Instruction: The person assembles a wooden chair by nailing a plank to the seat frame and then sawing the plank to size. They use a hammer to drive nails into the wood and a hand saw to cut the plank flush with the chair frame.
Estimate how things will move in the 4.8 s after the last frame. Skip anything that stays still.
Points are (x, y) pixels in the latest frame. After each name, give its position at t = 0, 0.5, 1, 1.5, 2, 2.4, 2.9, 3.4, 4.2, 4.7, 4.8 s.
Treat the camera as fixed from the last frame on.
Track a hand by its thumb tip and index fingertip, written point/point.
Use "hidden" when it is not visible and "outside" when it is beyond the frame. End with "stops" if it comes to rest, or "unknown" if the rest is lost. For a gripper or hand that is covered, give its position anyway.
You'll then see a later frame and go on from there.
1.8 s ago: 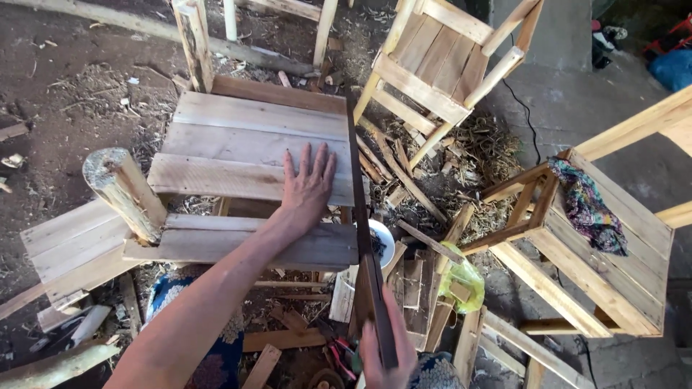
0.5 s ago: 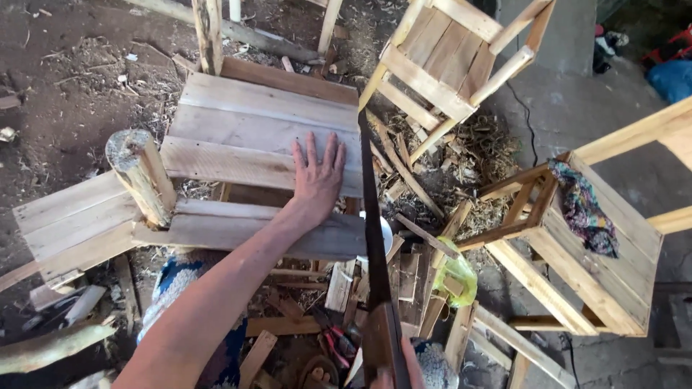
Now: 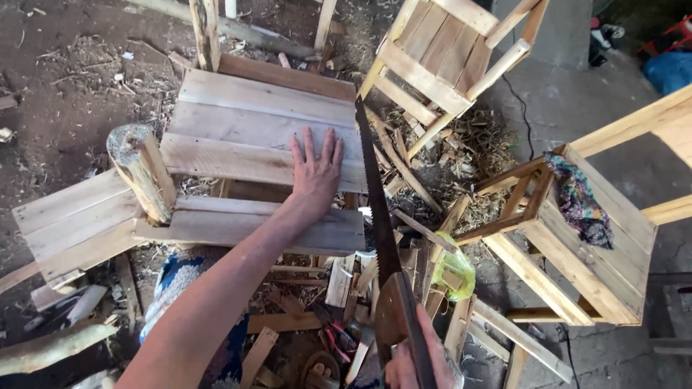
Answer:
hand saw with wooden handle: (387, 257) (379, 263) (371, 263) (370, 225) (371, 220) (368, 212) (370, 248) (367, 198) (362, 185) (369, 192) (373, 235)
right hand: (397, 349)/(417, 308) (373, 355)/(402, 322) (368, 357)/(397, 320) (372, 309)/(393, 275) (373, 309)/(395, 271) (373, 298)/(396, 259) (374, 331)/(395, 292) (370, 269)/(387, 235) (365, 257)/(382, 219) (372, 269)/(393, 231) (381, 302)/(403, 260)

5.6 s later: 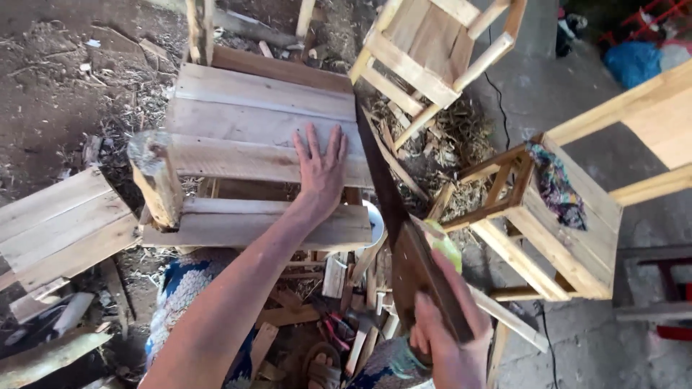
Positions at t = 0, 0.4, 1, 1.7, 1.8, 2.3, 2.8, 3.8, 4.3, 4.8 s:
hand saw with wooden handle: (398, 221) (398, 221) (379, 166) (384, 156) (383, 162) (377, 158) (389, 181) (385, 172) (368, 152) (386, 182)
right hand: (414, 282)/(431, 238) (414, 283)/(428, 242) (385, 237)/(394, 222) (388, 210)/(388, 214) (382, 218)/(383, 218) (382, 215)/(388, 218) (402, 253)/(408, 250) (388, 231)/(392, 230) (371, 218)/(383, 207) (382, 235)/(385, 250)

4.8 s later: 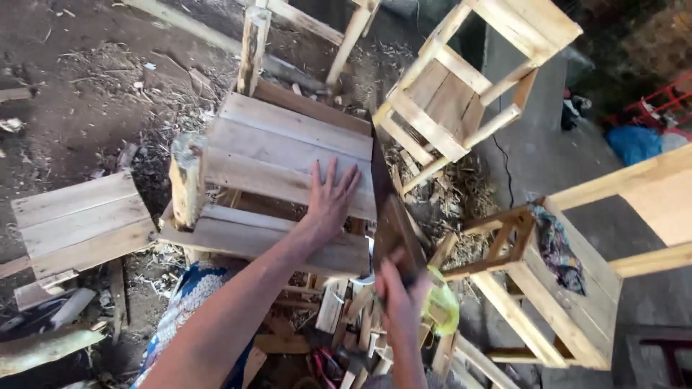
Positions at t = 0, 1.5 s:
hand saw with wooden handle: (389, 211) (386, 245)
right hand: (381, 259)/(383, 274) (381, 317)/(387, 313)

